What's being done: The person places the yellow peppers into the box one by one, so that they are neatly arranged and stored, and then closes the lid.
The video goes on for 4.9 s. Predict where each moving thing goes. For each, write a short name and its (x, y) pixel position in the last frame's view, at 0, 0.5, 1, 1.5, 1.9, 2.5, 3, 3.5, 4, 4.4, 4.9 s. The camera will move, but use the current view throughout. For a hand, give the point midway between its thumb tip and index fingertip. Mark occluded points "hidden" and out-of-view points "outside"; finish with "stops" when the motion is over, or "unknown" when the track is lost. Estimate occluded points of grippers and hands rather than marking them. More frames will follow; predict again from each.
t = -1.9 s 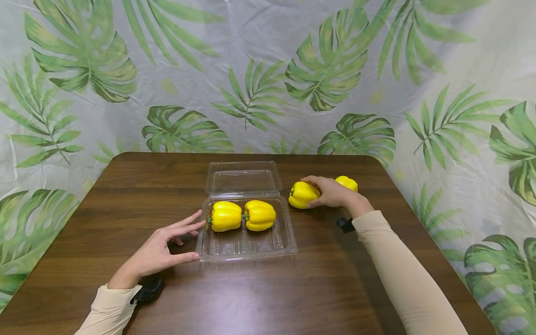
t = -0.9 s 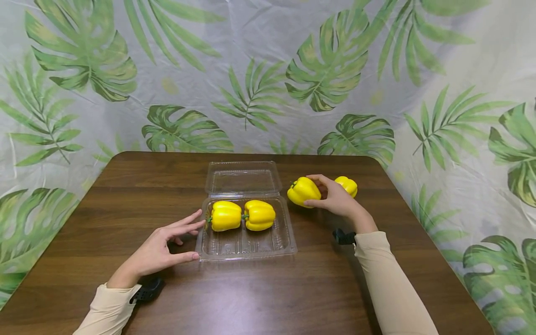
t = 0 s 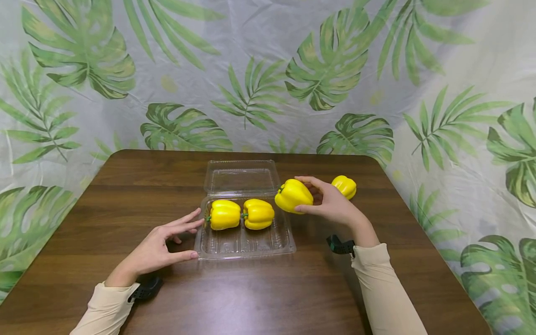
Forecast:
yellow bell pepper: (294, 195) (283, 204) (274, 210) (264, 215) (255, 220) (245, 227) (238, 232) (232, 235) (228, 236) stops
right hand: (298, 193) (285, 203) (275, 209) (266, 212) (256, 216) (246, 224) (240, 229) (235, 232) (231, 233) stops

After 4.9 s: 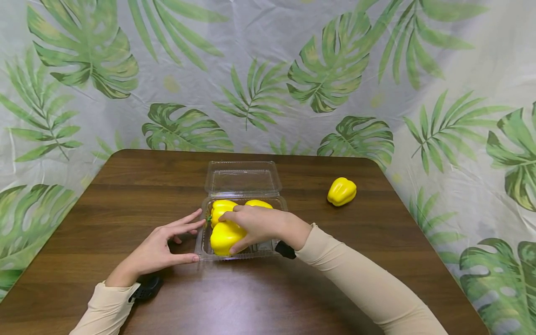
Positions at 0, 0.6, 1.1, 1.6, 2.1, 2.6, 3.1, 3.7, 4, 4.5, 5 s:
right hand: (229, 235) (230, 231) (230, 236) (231, 234) (242, 220) (262, 203) (297, 180) (334, 170) (344, 173) (350, 181) (349, 183)

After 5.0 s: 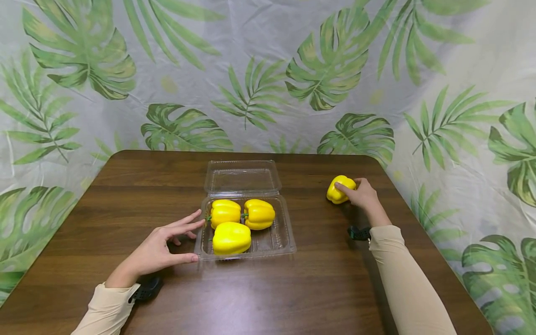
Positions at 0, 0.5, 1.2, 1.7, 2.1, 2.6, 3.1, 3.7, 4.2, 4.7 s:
yellow bell pepper: (341, 189) (341, 189) (339, 189) (338, 188) (336, 184) (330, 181) (321, 179) (309, 183) (300, 196) (292, 210)
right hand: (350, 182) (348, 183) (343, 186) (343, 182) (340, 177) (334, 174) (324, 174) (310, 178) (300, 193) (290, 208)

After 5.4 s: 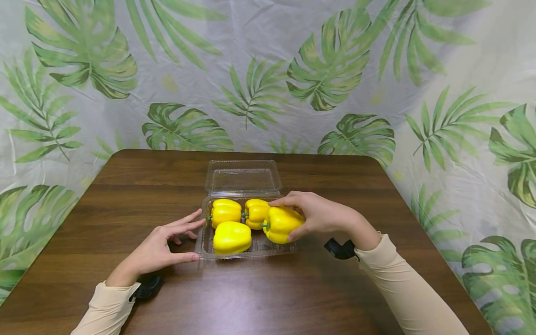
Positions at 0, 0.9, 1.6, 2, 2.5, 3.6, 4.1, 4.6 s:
yellow bell pepper: (284, 224) (274, 230) (270, 232) (270, 232) (269, 233) stops
right hand: (282, 221) (272, 228) (268, 230) (268, 231) (268, 232) (265, 235) stops

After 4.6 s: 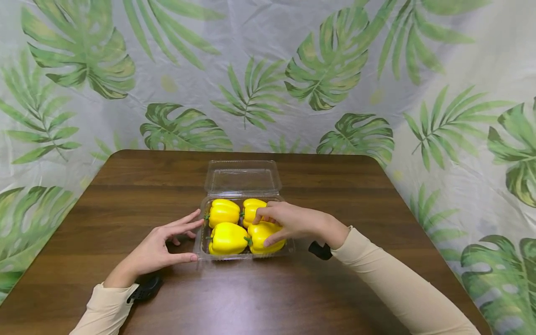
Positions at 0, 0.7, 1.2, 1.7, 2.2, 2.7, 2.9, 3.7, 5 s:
left hand: (205, 237) (206, 236) (207, 235) (201, 199) (210, 192) (212, 192) (213, 192) (212, 182) (208, 161)
right hand: (264, 236) (263, 235) (276, 212) (291, 189) (290, 189) (286, 192) (287, 192) (287, 184) (295, 161)

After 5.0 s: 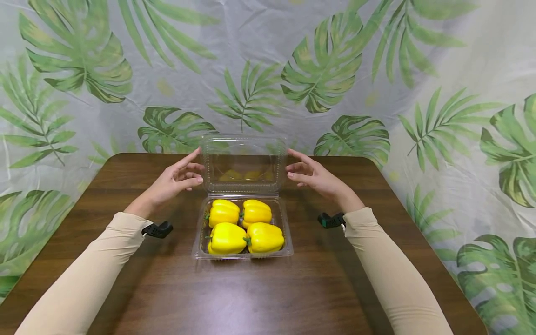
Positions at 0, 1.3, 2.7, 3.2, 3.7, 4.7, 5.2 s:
clear plastic clamshell box: (243, 209) (243, 220) stops
left hand: (205, 164) (197, 210) (204, 237) (206, 232) (210, 225) stops
right hand: (292, 162) (300, 208) (297, 240) (294, 231) (289, 222) stops

